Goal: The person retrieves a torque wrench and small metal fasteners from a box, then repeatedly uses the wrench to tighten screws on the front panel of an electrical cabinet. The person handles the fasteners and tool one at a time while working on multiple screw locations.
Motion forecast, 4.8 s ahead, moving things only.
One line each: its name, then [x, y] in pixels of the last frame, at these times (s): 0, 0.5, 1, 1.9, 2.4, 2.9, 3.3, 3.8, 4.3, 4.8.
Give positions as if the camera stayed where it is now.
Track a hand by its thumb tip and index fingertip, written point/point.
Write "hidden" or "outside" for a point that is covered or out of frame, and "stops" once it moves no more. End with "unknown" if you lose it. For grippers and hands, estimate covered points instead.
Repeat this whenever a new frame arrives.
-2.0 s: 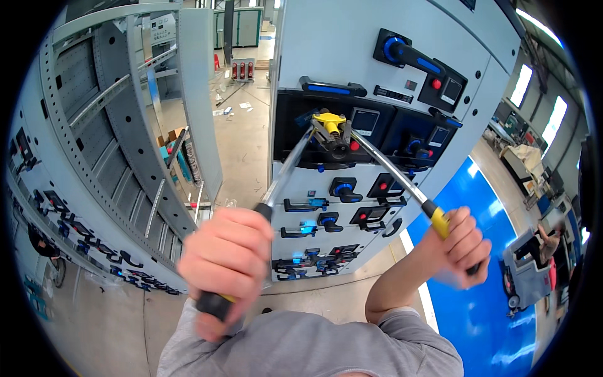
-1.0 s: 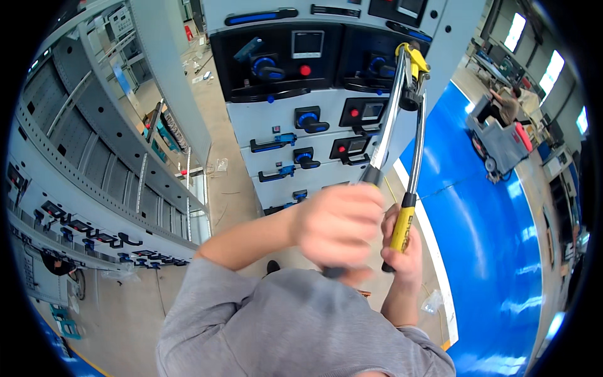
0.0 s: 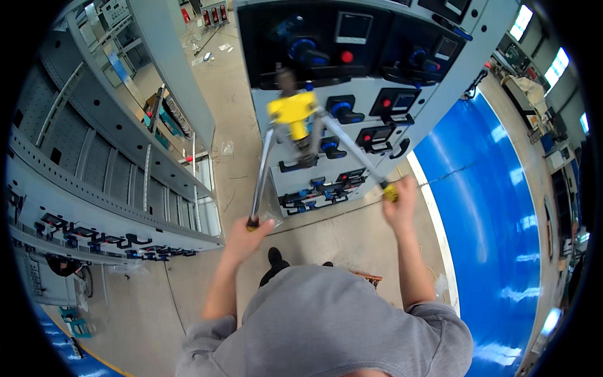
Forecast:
yellow long-handled rivet gun: [297, 121] [139, 175] [144, 191] [190, 186] [211, 193] [224, 185] [199, 176] [213, 175] [250, 181] [253, 184]
small blue nameplate: [285, 27] [284, 24] [277, 23] [266, 20] [264, 19] [266, 20] [277, 20] stops
silver rivet: hidden hidden hidden hidden hidden hidden [317, 98] [283, 176] [218, 109] [217, 111]
left hand: [268, 224]/[261, 228] [201, 207]/[202, 220] [206, 201]/[206, 214] [217, 187]/[217, 197] [222, 191]/[220, 197] [227, 195]/[225, 205] [221, 208]/[219, 221] [220, 222]/[217, 234] [234, 225]/[229, 236] [234, 221]/[226, 232]
right hand: [385, 195]/[389, 189] [289, 51]/[301, 19] [276, 34]/[297, 12] [278, 29]/[279, 12] [276, 28]/[275, 13] [277, 28]/[277, 14] [312, 103]/[311, 84] [284, 179]/[282, 167] [223, 105]/[217, 86] [219, 108]/[211, 89]

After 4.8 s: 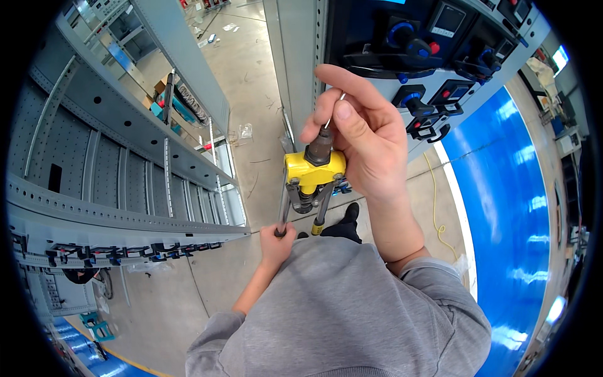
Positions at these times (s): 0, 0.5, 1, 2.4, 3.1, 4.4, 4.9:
yellow long-handled rivet gun: [310, 180] [312, 175] [259, 146] [357, 67] [397, 38] outside outside
silver rivet: [335, 109] [269, 59] [240, 41] [353, 1] outside hidden hidden
left hand: [291, 224]/[283, 237] [286, 222]/[276, 236] [263, 205]/[256, 224] [278, 182]/[269, 193] [174, 255]/[172, 202] [51, 283]/[82, 284] [91, 317]/[129, 306]
right hand: [343, 107]/[317, 72] [332, 133]/[297, 116] [310, 207]/[314, 199] [419, 164]/[432, 178] [514, 189]/[529, 162] [563, 96]/[548, 91] [572, 108]/[566, 118]

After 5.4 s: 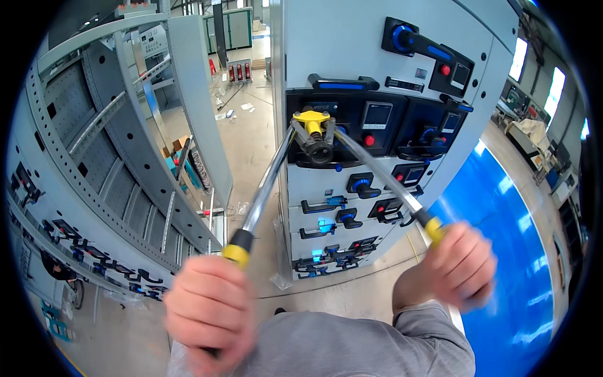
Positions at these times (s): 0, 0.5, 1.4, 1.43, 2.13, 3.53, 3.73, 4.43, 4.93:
yellow long-handled rivet gun: [314, 132] [317, 135] [300, 171] [301, 169] [214, 145] [331, 250] [329, 266] [332, 304] [323, 298]
left hand: [218, 351]/[242, 337] [108, 272]/[134, 278] [347, 364]/[338, 336] [351, 367]/[339, 337] [87, 278]/[96, 290] [331, 297]/[322, 304] [331, 295]/[323, 302] [315, 328]/[310, 332] [317, 332]/[318, 338]
right hand: [484, 290]/[452, 296] [504, 213]/[487, 230] [405, 339]/[371, 336] [399, 345]/[367, 340] [304, 272]/[299, 262] [328, 305]/[331, 302] [337, 319]/[343, 305] [369, 350]/[368, 351] [364, 348]/[361, 348]

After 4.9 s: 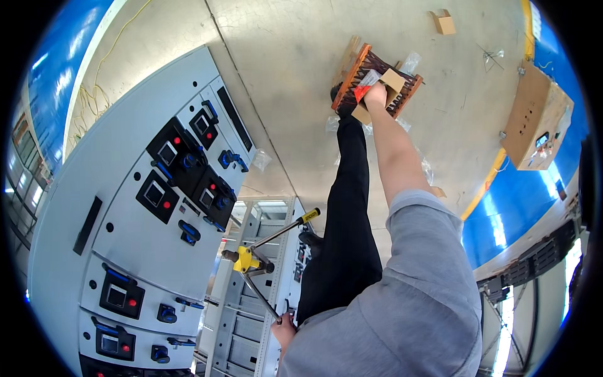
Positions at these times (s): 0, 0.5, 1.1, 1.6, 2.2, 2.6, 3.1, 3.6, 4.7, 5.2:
yellow long-handled rivet gun: [251, 261] [261, 242] [241, 218] [216, 247] [235, 310] [248, 334] [249, 337] [243, 343] [172, 376] outside
silver rivet: hidden hidden [372, 127] [263, 361] outside outside outside hidden [136, 375] outside
left hand: [287, 313]/[292, 321] [281, 303]/[284, 310] [269, 277]/[273, 282] [255, 291]/[260, 291] [269, 330]/[273, 330] [268, 342]/[269, 342] [263, 342]/[262, 341] [259, 344]/[259, 343] [216, 366]/[223, 366] [205, 362]/[208, 363]
right hand: [372, 85]/[373, 86] [379, 87]/[376, 90] [374, 122]/[367, 126] [249, 364]/[265, 357] outside outside outside outside outside outside

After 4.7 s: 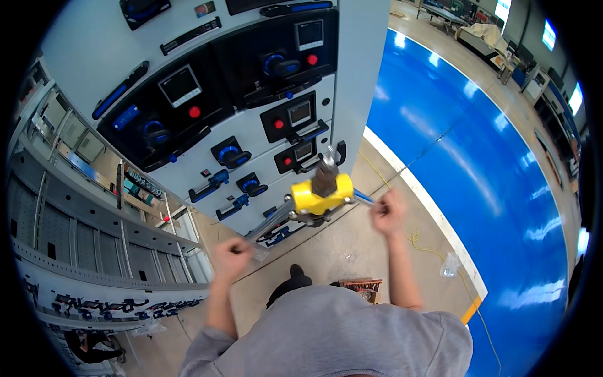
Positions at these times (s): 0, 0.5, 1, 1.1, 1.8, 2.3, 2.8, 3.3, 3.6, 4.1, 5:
yellow long-handled rivet gun: [319, 201] [319, 188] [349, 182] [354, 173] [391, 155] [321, 169] [296, 166] [285, 111] [279, 98] [279, 89] [291, 36]
small blue nameplate: hidden hidden hidden hidden [267, 100] [274, 97] [264, 95] [256, 53] [252, 52] [250, 49] hidden
silver rivet: [330, 153] [346, 147] [385, 138] [386, 125] [422, 110] [303, 121] [277, 114] [265, 58] [259, 55] [259, 49] hidden
left hand: [247, 244]/[237, 253] [224, 224]/[217, 228] [246, 217]/[243, 220] [247, 210]/[250, 216] [276, 93]/[264, 96] [280, 95]/[277, 90] [262, 102]/[263, 89] [248, 61]/[249, 53] [246, 54]/[246, 49] [245, 53]/[245, 46] [84, 302]/[122, 310]
right hand: [379, 206]/[385, 208] [367, 195]/[379, 195] [371, 202]/[385, 208] [375, 195]/[389, 201] [391, 167]/[402, 170] [373, 170]/[380, 168] [355, 178]/[365, 175] [364, 166]/[376, 163] [371, 155]/[385, 153] [385, 146]/[398, 141] [435, 77]/[444, 89]

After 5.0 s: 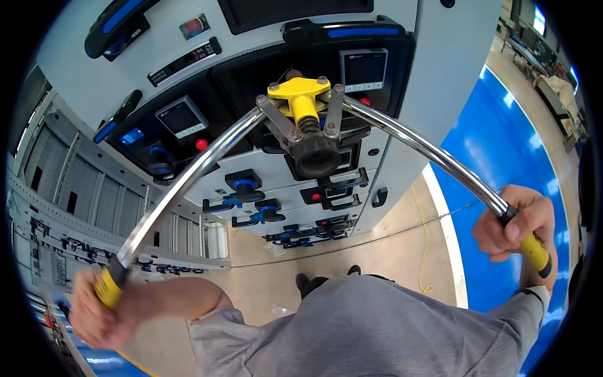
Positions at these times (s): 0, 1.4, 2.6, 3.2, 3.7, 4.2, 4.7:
yellow long-handled rivet gun: [303, 106] [259, 107] [188, 179] [194, 167] [201, 191] [390, 103] [455, 71]
small blue nameplate: hidden [208, 95] [219, 119] stops
left hand: [78, 322]/[102, 330] [75, 225]/[88, 227] outside [84, 268]/[107, 278] outside outside [218, 245]/[231, 227]
right hand: [511, 237]/[512, 250] [565, 172]/[564, 165] outside [572, 230]/[558, 211] outside [363, 348]/[368, 300] [409, 288]/[419, 282]

